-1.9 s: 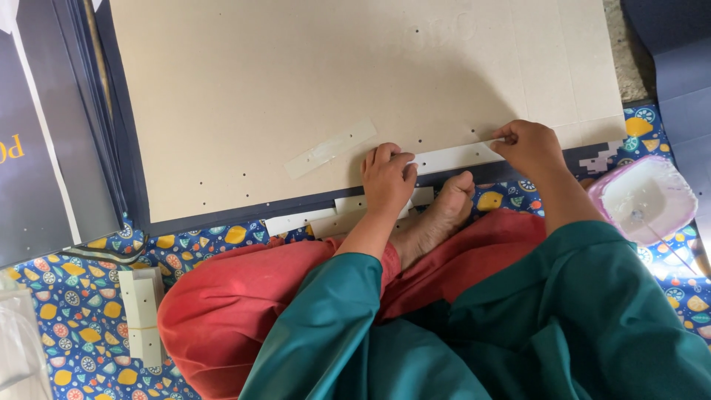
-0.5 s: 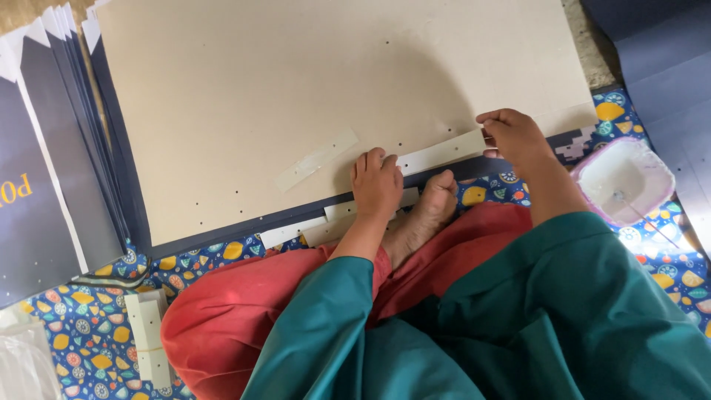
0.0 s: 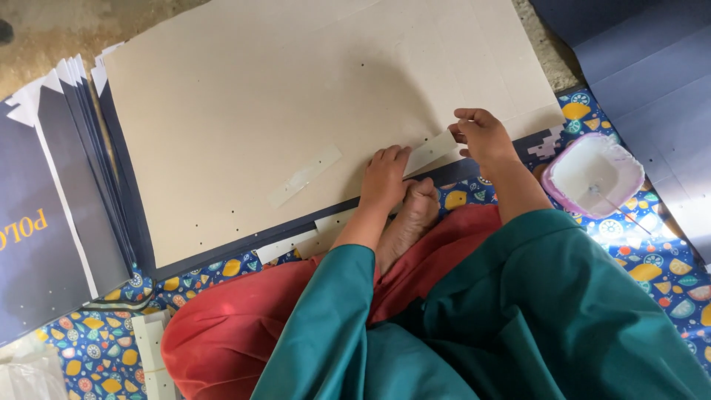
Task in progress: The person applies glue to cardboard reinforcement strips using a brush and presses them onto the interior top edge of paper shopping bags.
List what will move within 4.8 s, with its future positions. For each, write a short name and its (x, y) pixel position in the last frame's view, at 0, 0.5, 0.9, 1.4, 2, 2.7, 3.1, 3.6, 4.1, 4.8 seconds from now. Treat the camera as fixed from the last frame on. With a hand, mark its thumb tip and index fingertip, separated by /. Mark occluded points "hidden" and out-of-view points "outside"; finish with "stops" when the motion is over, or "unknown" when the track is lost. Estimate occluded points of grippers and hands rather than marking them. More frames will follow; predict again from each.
white cardboard strip with two holes: (422, 154) (416, 158) (414, 159) (412, 158) (408, 141) (411, 140) (409, 139) (410, 141) (402, 149) (407, 147)
left hand: (411, 183)/(409, 148) (410, 182)/(404, 149) (409, 184)/(402, 150) (417, 174)/(403, 139) (410, 148)/(411, 131) (413, 154)/(419, 144) (413, 158)/(421, 147) (415, 167)/(423, 157) (384, 180)/(372, 154) (383, 179)/(376, 154)
right hand: (463, 123)/(457, 114) (514, 160)/(526, 144) (538, 99)/(574, 104) (564, 74)/(581, 59) (459, 118)/(454, 111) (423, 151)/(424, 148) (425, 152)/(427, 149) (458, 142)/(454, 140) (456, 137)/(430, 121) (449, 116)/(450, 110)

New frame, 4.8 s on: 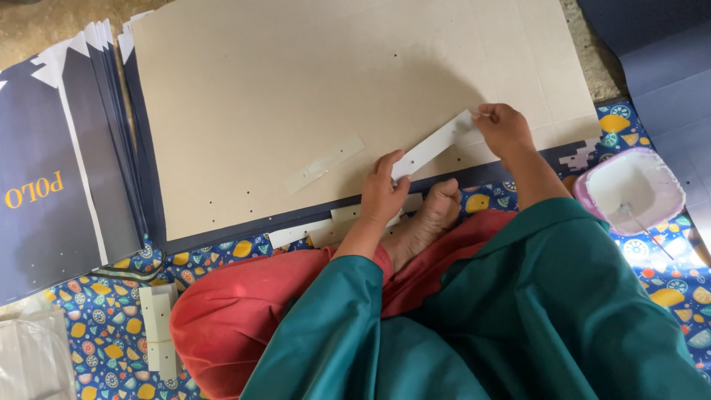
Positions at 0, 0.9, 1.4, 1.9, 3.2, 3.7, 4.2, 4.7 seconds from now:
white cardboard strip with two holes: (433, 146) (439, 166) stops
left hand: (406, 176)/(402, 150) (399, 181)/(402, 156) (400, 180)/(405, 163) (401, 183)/(407, 172) (405, 186)/(407, 177) stops
right hand: (481, 117)/(481, 111) (471, 160)/(485, 151) (472, 162)/(486, 150) (476, 158)/(486, 149) (473, 160)/(487, 148) (447, 135)/(471, 104) (434, 142)/(439, 108) (458, 153)/(464, 123)

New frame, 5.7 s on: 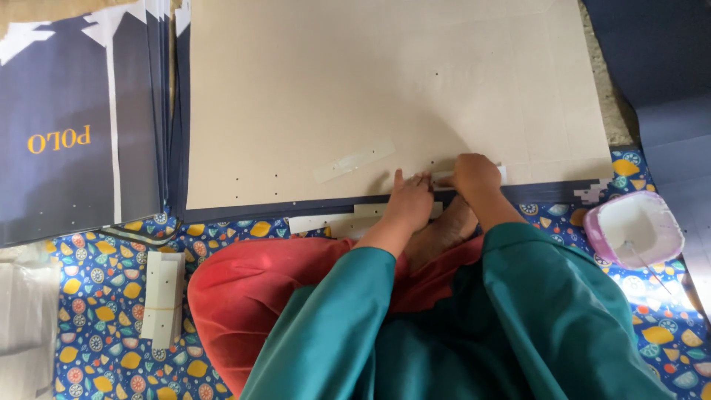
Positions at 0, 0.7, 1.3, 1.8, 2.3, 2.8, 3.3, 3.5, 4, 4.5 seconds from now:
white cardboard strip with two holes: (354, 161) (354, 161) (354, 161) (354, 153) (268, 164) (169, 222) (124, 205) (172, 178) (227, 189) (285, 179)
left hand: (419, 201)/(429, 190) (417, 208)/(432, 185) (413, 185)/(424, 163) (327, 177)/(328, 153) (322, 210)/(323, 169) (223, 262)/(211, 216) (172, 245)/(169, 224) (175, 231)/(203, 216) (187, 214)/(217, 217) (213, 196)/(208, 190)
right hand: (456, 173)/(458, 179) (504, 169)/(511, 173) (486, 177)/(490, 184) (481, 180)/(480, 179) (342, 219)/(354, 177) (231, 248)/(223, 216) (190, 246)/(182, 212) (213, 196)/(230, 180) (259, 157)/(259, 151) (318, 182)/(325, 175)

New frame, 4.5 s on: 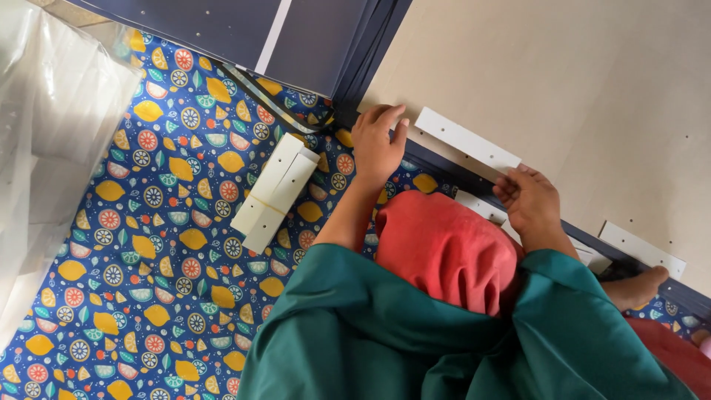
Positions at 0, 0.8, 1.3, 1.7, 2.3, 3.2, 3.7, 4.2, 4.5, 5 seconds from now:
white cardboard strip with two holes: (468, 141) (446, 146) (447, 148) (446, 147) (445, 147) (445, 147) (441, 145) (439, 145) stops
left hand: (405, 118)/(403, 106) (405, 126)/(399, 119) (405, 126)/(400, 118) (404, 126)/(399, 118) (403, 125)/(400, 118) (415, 128)/(415, 126) (434, 167)/(426, 134) stops
right hand: (513, 170)/(522, 166) (486, 169)/(494, 164) (484, 170)/(492, 167) (482, 169)/(495, 166) (484, 171)/(488, 167) (475, 172)/(472, 170) (474, 176)/(468, 165) (464, 160)/(459, 157) (462, 150)/(434, 127) (473, 149)/(457, 140)

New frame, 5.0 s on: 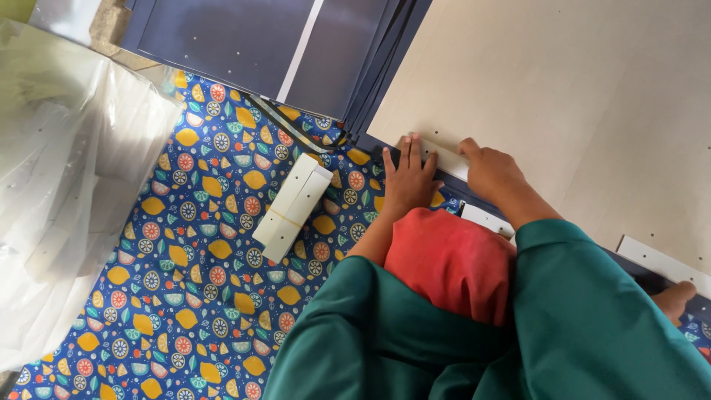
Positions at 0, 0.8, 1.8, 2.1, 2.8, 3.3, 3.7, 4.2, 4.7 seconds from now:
left hand: (440, 185)/(435, 153) (437, 186)/(446, 153) (437, 186)/(448, 149) (438, 184)/(449, 148) (441, 189)/(443, 150) (434, 179)/(434, 150) (431, 190)/(448, 160) (435, 194)/(454, 165) (435, 194)/(458, 169)
right hand: (477, 163)/(463, 155) (481, 183)/(476, 145) (462, 157)/(446, 123) (492, 173)/(487, 134) (487, 190)/(477, 152) (486, 193)/(475, 159) (483, 199)/(481, 155) (494, 187)/(516, 155) (516, 229)/(516, 229)

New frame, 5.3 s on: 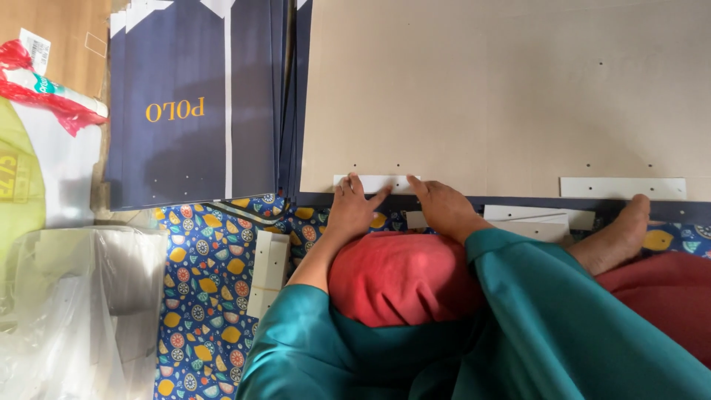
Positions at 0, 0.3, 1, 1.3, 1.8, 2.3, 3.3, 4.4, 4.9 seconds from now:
left hand: (379, 213)/(388, 188) (383, 214)/(391, 179) (377, 212)/(387, 188) (383, 218)/(391, 186) (386, 205)/(383, 179) (389, 205)/(376, 173) (394, 194)/(388, 190) (405, 190)/(389, 189) (387, 171)/(366, 174)
right hand: (421, 200)/(411, 175) (428, 197)/(419, 167) (460, 220)/(460, 224) (463, 217)/(459, 221) (463, 216)/(462, 217) (464, 214)/(463, 216) (522, 267)/(525, 257) (605, 206)/(592, 183) (613, 198)/(606, 174)

